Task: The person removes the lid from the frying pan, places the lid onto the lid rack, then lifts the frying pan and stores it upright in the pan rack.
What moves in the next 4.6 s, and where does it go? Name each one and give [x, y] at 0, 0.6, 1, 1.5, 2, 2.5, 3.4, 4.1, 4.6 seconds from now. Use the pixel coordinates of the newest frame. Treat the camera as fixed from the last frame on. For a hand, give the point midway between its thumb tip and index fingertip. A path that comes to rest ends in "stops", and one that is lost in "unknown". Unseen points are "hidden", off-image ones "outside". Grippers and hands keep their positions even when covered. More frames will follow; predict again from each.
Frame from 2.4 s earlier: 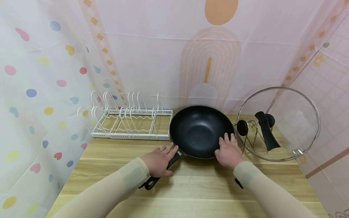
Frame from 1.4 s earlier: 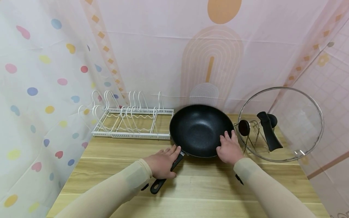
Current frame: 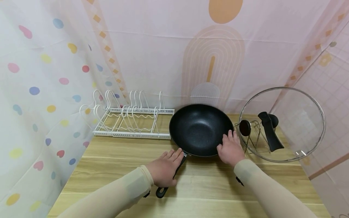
left hand: [173, 166] [174, 165] [176, 166] [179, 166] [181, 167] [183, 169] unknown

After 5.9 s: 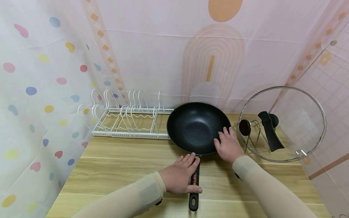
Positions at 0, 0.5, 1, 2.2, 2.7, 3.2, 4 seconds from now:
right hand: [209, 135] [209, 135] [210, 134] [214, 138] [217, 146] [207, 157] [189, 177]

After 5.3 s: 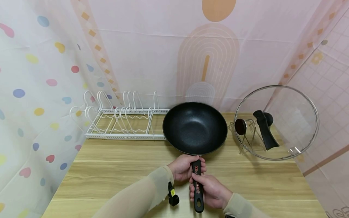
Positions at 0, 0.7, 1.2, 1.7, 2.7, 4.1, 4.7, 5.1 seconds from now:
black frying pan: [195, 130] [195, 130] [194, 130] [195, 129] [195, 130] [195, 125] [194, 122] [194, 121]

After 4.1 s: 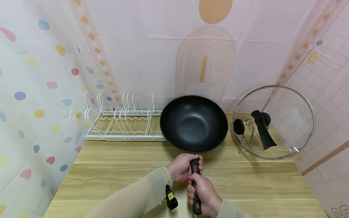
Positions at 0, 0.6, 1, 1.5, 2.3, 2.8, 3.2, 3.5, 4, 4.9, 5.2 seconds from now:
black frying pan: [194, 125] [193, 123] [193, 121] [191, 120] [189, 117] [187, 115] [186, 114] [184, 113] [182, 111] [178, 108] [177, 107]
left hand: [192, 156] [191, 155] [191, 154] [190, 152] [188, 150] [186, 149] [185, 148] [184, 147] [182, 145] [179, 142] [178, 140]
right hand: [181, 179] [180, 178] [179, 177] [179, 175] [176, 175] [174, 174] [173, 173] [172, 172] [171, 171] [167, 168] [166, 166]

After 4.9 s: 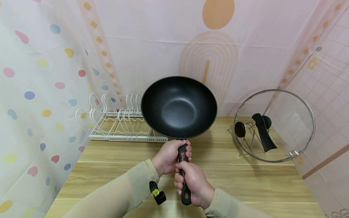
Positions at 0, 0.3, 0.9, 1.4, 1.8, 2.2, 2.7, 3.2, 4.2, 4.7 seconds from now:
black frying pan: [179, 110] [178, 109] [177, 108] [175, 107] [173, 106] [170, 105] [166, 104] [163, 104] [157, 103] [152, 103]
left hand: [180, 143] [179, 141] [178, 140] [175, 139] [172, 138] [170, 137] [166, 136] [163, 136] [156, 136] [152, 135]
right hand: [168, 168] [167, 166] [167, 164] [164, 165] [160, 165] [157, 165] [154, 167] [152, 166] [145, 170] [142, 168]

